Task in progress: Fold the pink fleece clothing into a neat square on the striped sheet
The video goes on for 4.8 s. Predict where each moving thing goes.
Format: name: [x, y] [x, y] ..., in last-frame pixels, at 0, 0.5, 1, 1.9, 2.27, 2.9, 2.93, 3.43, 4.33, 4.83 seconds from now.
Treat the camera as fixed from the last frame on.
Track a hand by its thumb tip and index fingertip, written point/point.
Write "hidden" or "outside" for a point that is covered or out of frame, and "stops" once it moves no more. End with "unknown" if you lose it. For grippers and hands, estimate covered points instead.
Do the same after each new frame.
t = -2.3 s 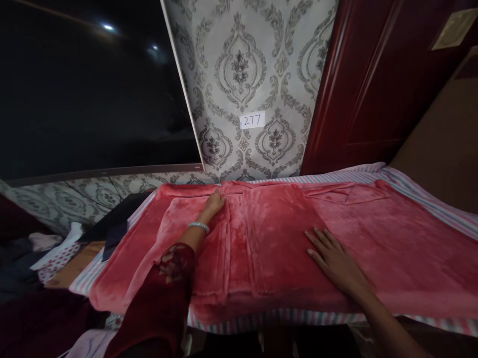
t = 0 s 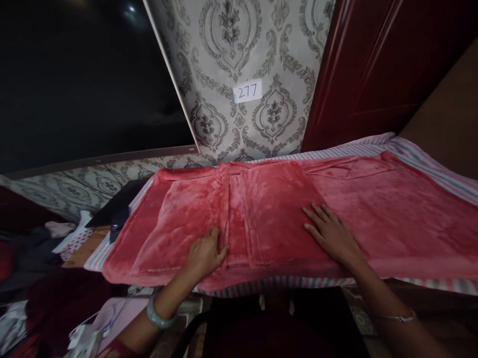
pink fleece clothing: [243, 217] [243, 217] [243, 216] [240, 217] [240, 217] [240, 217] [240, 217] [237, 219] [226, 226] [213, 211]
left hand: [224, 245]/[219, 238] [216, 245]/[222, 235] [222, 212]/[225, 212] [228, 189]/[221, 179] [231, 187]/[227, 180] [257, 217]/[258, 201] [256, 217]/[258, 201] [260, 238]/[261, 217] [255, 190]/[257, 182] [194, 185]/[199, 178]
right hand: [305, 224]/[303, 210] [305, 223]/[302, 209] [305, 223]/[301, 209] [303, 223]/[301, 209] [304, 222]/[302, 208] [303, 221]/[301, 207] [305, 220]/[303, 206] [329, 217]/[327, 207] [241, 224]/[238, 197] [278, 203]/[274, 200]

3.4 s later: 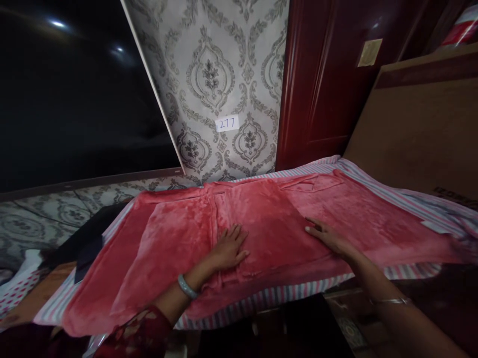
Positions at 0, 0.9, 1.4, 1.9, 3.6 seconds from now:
pink fleece clothing: [226, 236] [216, 242] [201, 231] hidden [178, 244]
left hand: [247, 254]/[247, 233] [240, 206]/[241, 200] [183, 206]/[187, 199] unknown
right hand: [304, 226]/[302, 218] [230, 239]/[225, 214] [261, 217]/[257, 215] [265, 228]/[261, 225] [199, 271]/[187, 256]

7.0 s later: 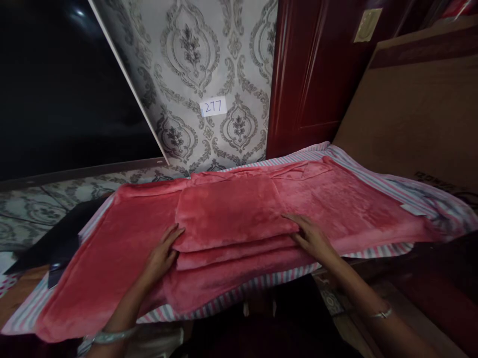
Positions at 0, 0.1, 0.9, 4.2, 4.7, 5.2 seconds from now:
left hand: [173, 247]/[181, 231] [173, 240]/[180, 229] [175, 225]/[176, 218] [181, 237]/[174, 222] [173, 232]/[164, 221] [216, 190]/[213, 183]
right hand: [291, 230]/[282, 217] [290, 222]/[282, 216] [292, 205]/[284, 196] [282, 214]/[281, 202] [288, 210]/[285, 202] [234, 187]/[233, 179]

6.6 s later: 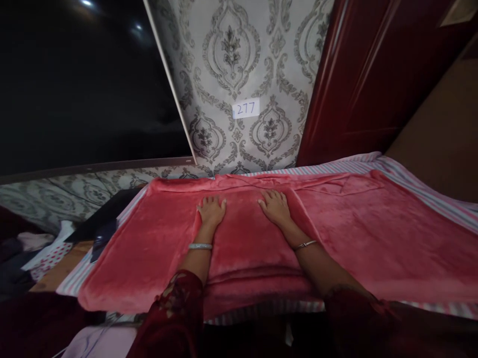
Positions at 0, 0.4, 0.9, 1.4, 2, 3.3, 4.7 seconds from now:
left hand: [223, 200]/[218, 198] [224, 200]/[219, 197] [222, 198]/[219, 195] [222, 199]/[219, 194] [253, 245]/[252, 226] [244, 267]/[245, 242] [197, 268]/[206, 244]
right hand: [259, 200]/[260, 192] [277, 196]/[279, 190] [280, 196]/[281, 190] [280, 196]/[282, 189] [268, 239]/[265, 222] [252, 266]/[247, 243] [317, 262]/[309, 237]

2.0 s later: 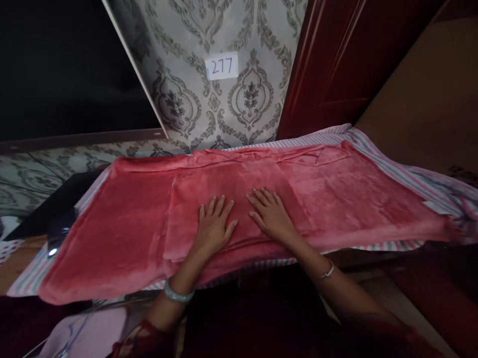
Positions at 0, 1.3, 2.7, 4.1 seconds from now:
left hand: [234, 220]/[233, 202] [226, 241]/[226, 217] [178, 249]/[185, 225] [177, 252]/[173, 230]
right hand: [249, 212]/[245, 197] [234, 239]/[228, 219] [291, 227]/[285, 206] [300, 227]/[296, 211]

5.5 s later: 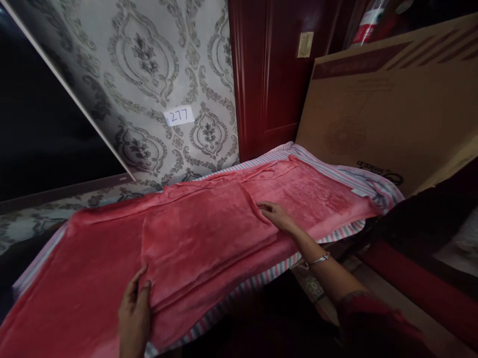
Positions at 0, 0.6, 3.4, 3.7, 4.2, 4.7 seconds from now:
left hand: [146, 279]/[145, 267] [145, 279]/[144, 267] [153, 215]/[147, 218] [152, 225]/[150, 237] [145, 293]/[139, 295] [138, 300]/[137, 308]
right hand: [259, 211]/[254, 207] [246, 198]/[239, 192] [236, 186]/[237, 192] [233, 193]/[237, 195] [265, 225]/[264, 223] [271, 219]/[276, 221]

